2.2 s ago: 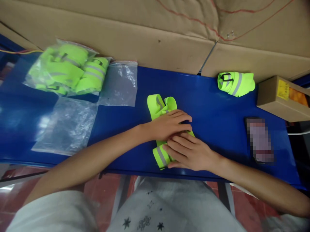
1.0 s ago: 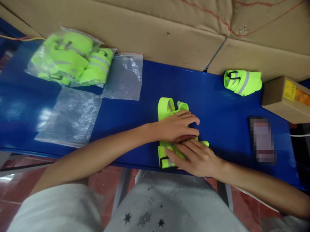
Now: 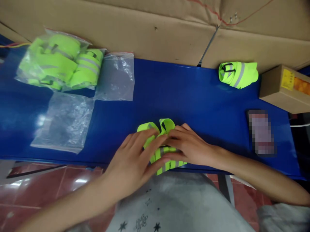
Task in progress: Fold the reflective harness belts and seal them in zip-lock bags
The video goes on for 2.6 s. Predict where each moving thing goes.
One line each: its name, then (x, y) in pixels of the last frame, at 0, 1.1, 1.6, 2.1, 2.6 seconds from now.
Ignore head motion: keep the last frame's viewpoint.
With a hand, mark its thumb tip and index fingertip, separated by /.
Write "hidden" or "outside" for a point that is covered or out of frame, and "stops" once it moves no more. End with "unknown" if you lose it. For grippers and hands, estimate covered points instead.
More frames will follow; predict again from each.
neon yellow reflective harness belt: (162, 147) (167, 146) (171, 149) (169, 144) (173, 138)
left hand: (162, 157)/(165, 141) (162, 136)/(173, 131) (166, 133)/(174, 131) (171, 131)/(172, 132) (166, 143)/(164, 124)
right hand: (163, 160)/(163, 147) (167, 188)/(164, 153) (167, 174)/(163, 156) (166, 153)/(170, 148) (168, 139)/(166, 127)

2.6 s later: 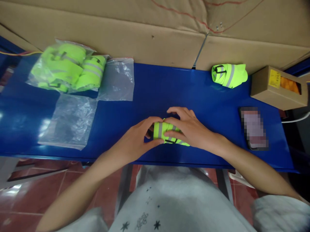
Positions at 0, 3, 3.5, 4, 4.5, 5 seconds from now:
neon yellow reflective harness belt: (170, 133) (170, 134) (170, 135) (171, 134) (167, 135) (184, 127)
clear zip-lock bag: (69, 121) (69, 121) (69, 121) (69, 121) (76, 122) (111, 136)
right hand: (165, 135)/(163, 124) (171, 135)/(160, 129) (172, 134)/(161, 130) (172, 135)/(162, 129) (175, 135)/(163, 129) (181, 132)/(179, 119)

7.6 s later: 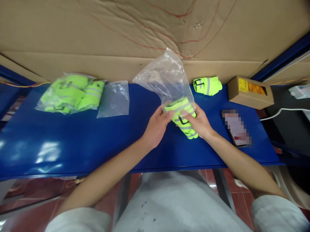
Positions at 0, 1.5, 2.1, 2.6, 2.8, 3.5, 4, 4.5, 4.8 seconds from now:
neon yellow reflective harness belt: (182, 117) (177, 117) (173, 117) (166, 109) (165, 110) (163, 113) (162, 109) (171, 108) (179, 123)
clear zip-lock bag: (166, 81) (164, 103) (162, 107) (155, 100) (153, 104) (162, 111) (161, 108) (169, 110) (177, 121)
left hand: (173, 111)/(171, 103) (187, 127)/(186, 119) (180, 120)/(184, 119) (174, 116)/(178, 114) (177, 119)/(177, 113) (180, 121)/(182, 131) (177, 121)/(167, 131) (179, 134)/(175, 114) (177, 137)/(178, 129)
right hand: (181, 112)/(184, 108) (183, 110)/(185, 113) (180, 115)/(180, 107) (177, 122)/(180, 113) (180, 121)/(182, 118) (179, 123)/(184, 126) (181, 121)/(181, 110) (183, 115)/(191, 113) (197, 136)/(191, 111)

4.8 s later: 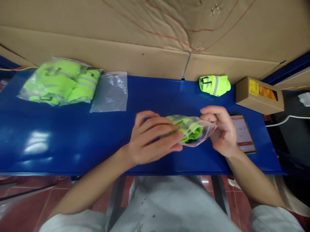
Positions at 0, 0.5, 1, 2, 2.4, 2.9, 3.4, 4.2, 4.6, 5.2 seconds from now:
neon yellow reflective harness belt: (185, 129) (181, 153) (176, 142) (173, 146) (173, 149) (173, 149) (174, 152) (170, 156) (174, 149) (177, 151)
clear zip-lock bag: (186, 130) (181, 151) (176, 139) (172, 143) (172, 146) (172, 146) (172, 149) (170, 153) (174, 146) (176, 148)
left hand: (181, 144)/(184, 137) (172, 131)/(176, 117) (173, 116)/(174, 120) (179, 123)/(174, 124) (180, 125)/(177, 126) (181, 125)/(178, 126) (182, 128)/(179, 129) (181, 130)/(177, 133) (177, 121)/(176, 124) (178, 123)/(173, 126)
right hand: (207, 148)/(200, 115) (198, 133)/(202, 136) (196, 118)/(192, 120) (189, 122)/(191, 124) (187, 125)/(189, 129) (189, 126)/(191, 128) (186, 128)/(189, 131) (181, 131)/(183, 132) (186, 126)/(188, 128) (186, 126)/(187, 127)

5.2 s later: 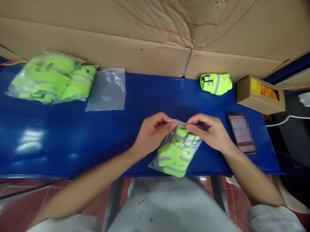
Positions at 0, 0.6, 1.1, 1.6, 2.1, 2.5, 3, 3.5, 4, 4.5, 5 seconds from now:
neon yellow reflective harness belt: (177, 152) (178, 160) (173, 160) (172, 158) (172, 151) (169, 142) (186, 138) (198, 113) (161, 91) (94, 63) (87, 83)
clear zip-lock bag: (176, 149) (177, 157) (172, 157) (171, 156) (171, 148) (168, 138) (186, 138) (196, 113) (160, 92) (95, 67) (85, 85)
left hand: (178, 123)/(173, 126) (179, 128)/(179, 132) (181, 128)/(179, 130) (180, 127)/(179, 129) (174, 118)/(177, 119) (173, 115)/(173, 107) (180, 163)/(194, 170) (175, 119)/(169, 104) (164, 108)/(155, 96) (98, 74)/(98, 74) (132, 101)/(132, 92)
right hand: (187, 127)/(187, 127) (183, 132)/(185, 132) (181, 133)/(182, 133) (182, 132)/(183, 133) (187, 129)/(189, 129) (191, 122)/(191, 123) (227, 114)/(192, 115) (207, 111)/(196, 103) (202, 113)/(191, 106) (185, 129)/(179, 124) (175, 140)/(172, 137)

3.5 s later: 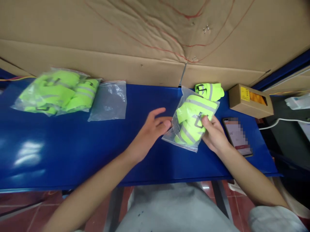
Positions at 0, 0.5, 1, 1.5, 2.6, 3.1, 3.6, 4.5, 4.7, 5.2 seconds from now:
neon yellow reflective harness belt: (194, 120) (159, 102) (100, 80) (93, 96) stops
clear zip-lock bag: (192, 120) (158, 103) (100, 83) (91, 98) stops
neon yellow reflective harness belt: (210, 91) (210, 91) (210, 91) (210, 91) (207, 94) (158, 146) (160, 148) (150, 150) (149, 145) (147, 130)
left hand: (173, 126)/(168, 112) (163, 117)/(155, 106) (104, 89)/(102, 87) (133, 111)/(133, 102) (140, 115)/(133, 106) (145, 119)/(148, 111) (146, 116)/(146, 111) (154, 138)/(162, 127) (150, 145)/(162, 119) (146, 110)/(145, 112)
right hand: (202, 118)/(192, 111) (197, 119)/(188, 113) (183, 135)/(178, 130) (174, 146)/(171, 144) (197, 102)/(204, 90) (168, 144)/(160, 130) (168, 144)/(160, 130) (164, 148)/(160, 126) (165, 144)/(161, 124) (162, 149)/(159, 125)

